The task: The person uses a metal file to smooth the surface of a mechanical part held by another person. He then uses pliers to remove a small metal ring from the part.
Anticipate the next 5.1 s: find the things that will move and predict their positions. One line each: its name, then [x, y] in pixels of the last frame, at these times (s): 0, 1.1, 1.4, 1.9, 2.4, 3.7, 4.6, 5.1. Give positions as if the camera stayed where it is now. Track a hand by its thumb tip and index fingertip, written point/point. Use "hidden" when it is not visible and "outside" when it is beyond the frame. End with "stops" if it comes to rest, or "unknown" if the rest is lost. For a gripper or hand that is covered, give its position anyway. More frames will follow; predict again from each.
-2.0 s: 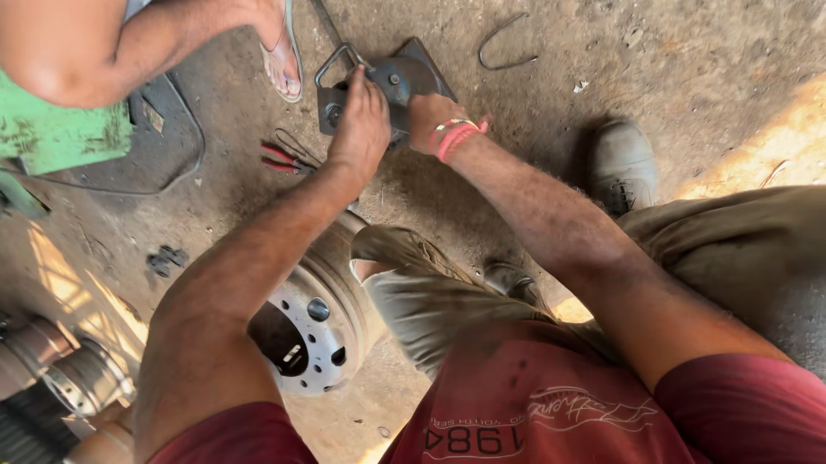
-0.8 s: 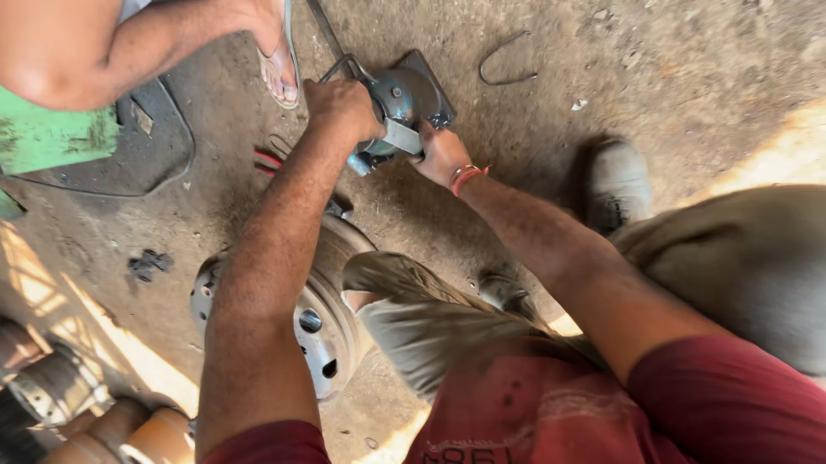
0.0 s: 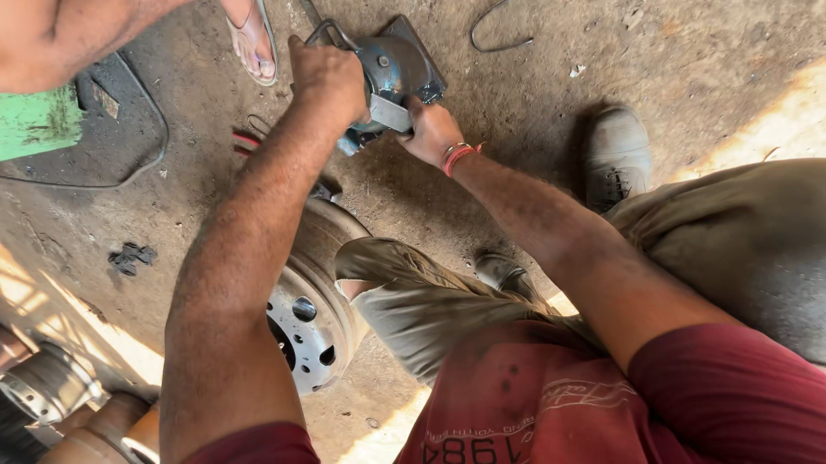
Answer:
square-headed ram of the hydraulic jack: [336, 93] [314, 94] [311, 92] [335, 106] [314, 86] [320, 90] [324, 107] [314, 102]
left hand: [361, 116]/[333, 77] [356, 98]/[346, 72] [351, 87]/[338, 56] [358, 112]/[331, 59] [350, 103]/[340, 62] [350, 129]/[378, 77] [370, 118]/[331, 77] [354, 124]/[362, 88]
right hand: [399, 131]/[404, 109] [394, 143]/[401, 121] [381, 142]/[385, 148] [389, 142]/[405, 150] [389, 122]/[407, 136] [393, 125]/[402, 146] [398, 113]/[418, 131] [393, 126]/[414, 141]

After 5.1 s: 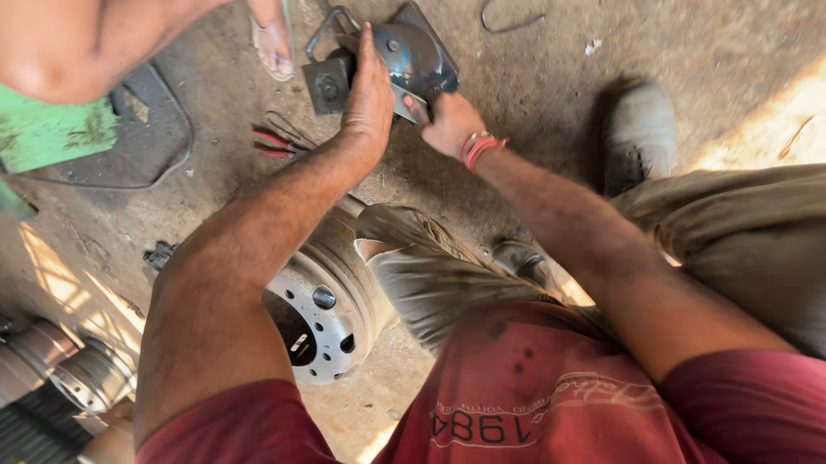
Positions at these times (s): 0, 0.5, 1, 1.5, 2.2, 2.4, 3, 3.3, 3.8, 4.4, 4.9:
flat metal file: [408, 106] [396, 104] [396, 108] [391, 116] [398, 123] [388, 121] hidden hidden hidden hidden hidden
square-headed ram of the hydraulic jack: [328, 85] [340, 91] [321, 88] [331, 84] [325, 87] [334, 89] [361, 51] [361, 47] [356, 31] [358, 37] [348, 51]
left hand: [368, 105]/[374, 68] [374, 114]/[340, 68] [363, 107]/[334, 51] [367, 110]/[333, 62] [378, 101]/[378, 56] [364, 91]/[343, 53] [402, 66]/[393, 45] [391, 40]/[378, 12] [375, 22]/outside [389, 59]/[394, 17] [372, 62]/[352, 21]
right hand: [407, 105]/[429, 120] [395, 102]/[422, 126] [393, 98]/[415, 124] [394, 116]/[410, 133] [399, 129]/[405, 139] [388, 125]/[409, 142] [413, 113]/[410, 116] [435, 95]/[435, 79] [414, 85]/[419, 84] [417, 80]/[423, 90] [392, 91]/[392, 79]

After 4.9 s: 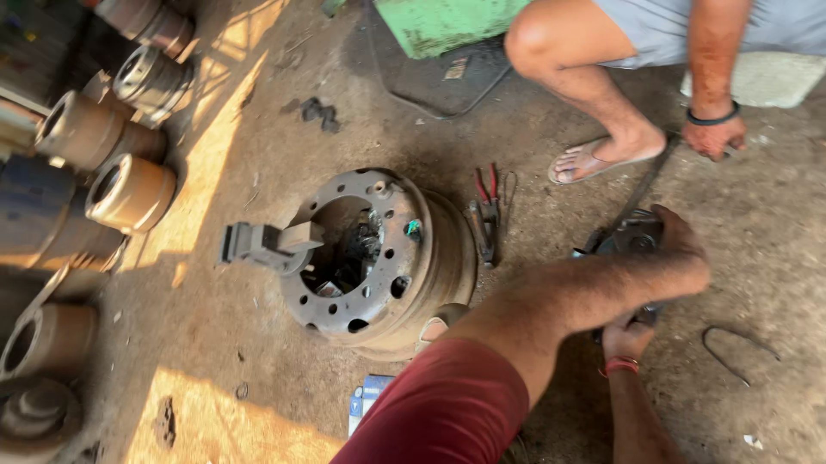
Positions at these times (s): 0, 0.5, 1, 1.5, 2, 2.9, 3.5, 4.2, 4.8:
square-headed ram of the hydraulic jack: [638, 241] [648, 241] [642, 240] [640, 236] [601, 236] [642, 239] [643, 237] [636, 241] [637, 234]
left hand: [644, 265]/[662, 236] [639, 264]/[665, 249] [648, 264]/[664, 257] [663, 259]/[678, 243] [613, 271]/[631, 256] [675, 266]/[702, 231] [665, 254]/[680, 233] [639, 274]/[661, 260] [660, 260]/[665, 238]
right hand: [620, 286]/[626, 281] [637, 303]/[632, 311] [632, 283]/[628, 288] [609, 290]/[606, 300] [611, 300]/[589, 308] [607, 291]/[614, 300] [606, 292]/[610, 292] [607, 291]/[601, 309] [604, 292]/[592, 302]

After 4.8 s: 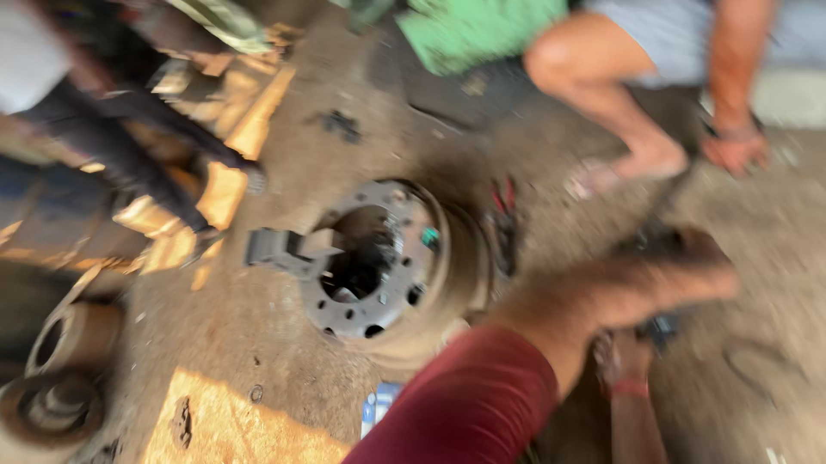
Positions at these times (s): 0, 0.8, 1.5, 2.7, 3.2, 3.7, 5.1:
flat metal file: [627, 325] [624, 325] [607, 320] [615, 331] hidden hidden [615, 314]
square-headed ram of the hydraulic jack: [661, 247] [617, 251] [611, 241] [651, 258] [652, 251] [653, 244] [611, 239]
left hand: [685, 274]/[690, 251] [646, 284]/[669, 262] [623, 275]/[632, 264] [673, 304]/[689, 278] unknown
right hand: [625, 307]/[613, 317] [638, 306]/[615, 320] [616, 323]/[586, 336] [621, 324]/[615, 329] [626, 306]/[613, 317] [612, 290]/[596, 302] [629, 309]/[595, 329]

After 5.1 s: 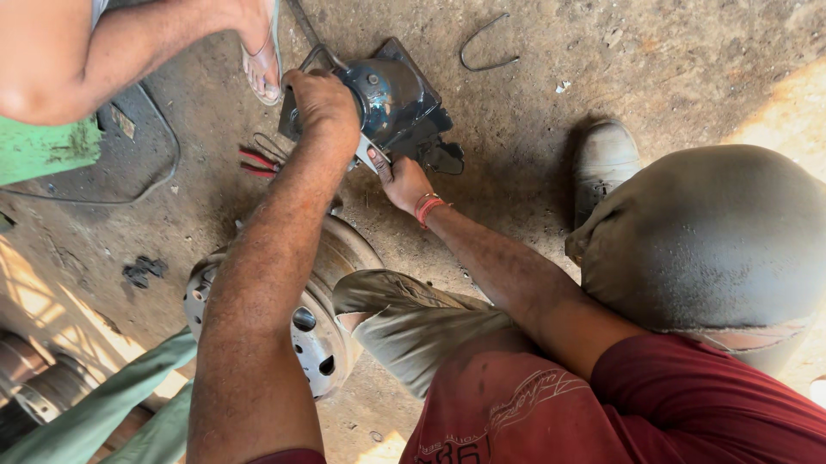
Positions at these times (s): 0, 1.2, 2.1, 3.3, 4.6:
square-headed ram of the hydraulic jack: [297, 116] [313, 119] [319, 119] [297, 124] [291, 119]
left hand: [327, 135]/[321, 95] [361, 140]/[321, 106] [358, 143]/[325, 100] [341, 112]/[333, 77] [338, 134]/[326, 78]
right hand: [365, 144]/[385, 173] [362, 153]/[387, 184] [374, 152]/[384, 171] [368, 145]/[375, 152] [377, 150]/[384, 162]

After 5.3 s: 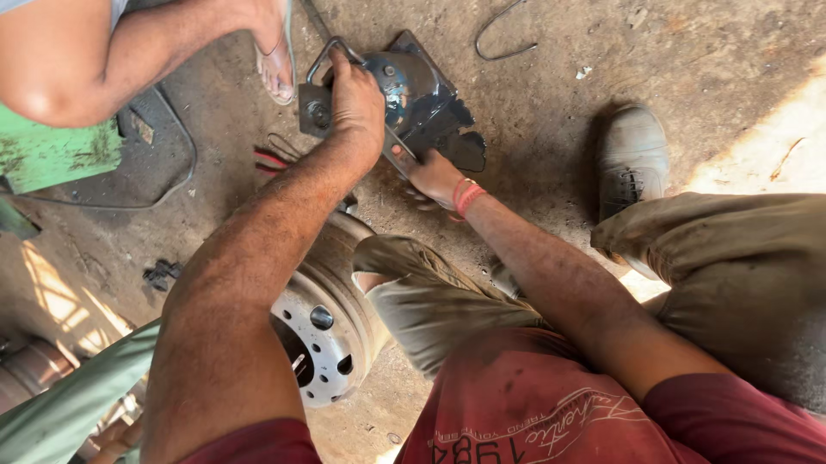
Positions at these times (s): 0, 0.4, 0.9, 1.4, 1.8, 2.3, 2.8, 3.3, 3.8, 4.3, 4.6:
flat metal file: [399, 153] [397, 155] [403, 152] [393, 146] [399, 153] [409, 116] [408, 118] [398, 128] [383, 135] [392, 126] [399, 133]
left hand: [354, 118]/[355, 84] [369, 118]/[362, 91] [383, 95]/[376, 74] [357, 120]/[346, 65] [351, 129]/[359, 73] [367, 96]/[322, 92] [357, 124]/[355, 85] [367, 100]/[322, 89] [356, 55]/[310, 66] [364, 128]/[341, 85] [353, 135]/[360, 89]
right hand: [393, 155]/[405, 177] [396, 149]/[405, 162] [403, 146]/[411, 162] [397, 142]/[415, 173] [396, 147]/[419, 175] [416, 120]/[431, 137] [410, 117]/[427, 132] [407, 126]/[423, 145] [393, 138]/[408, 151] [402, 132]/[419, 141] [398, 131]/[416, 148]

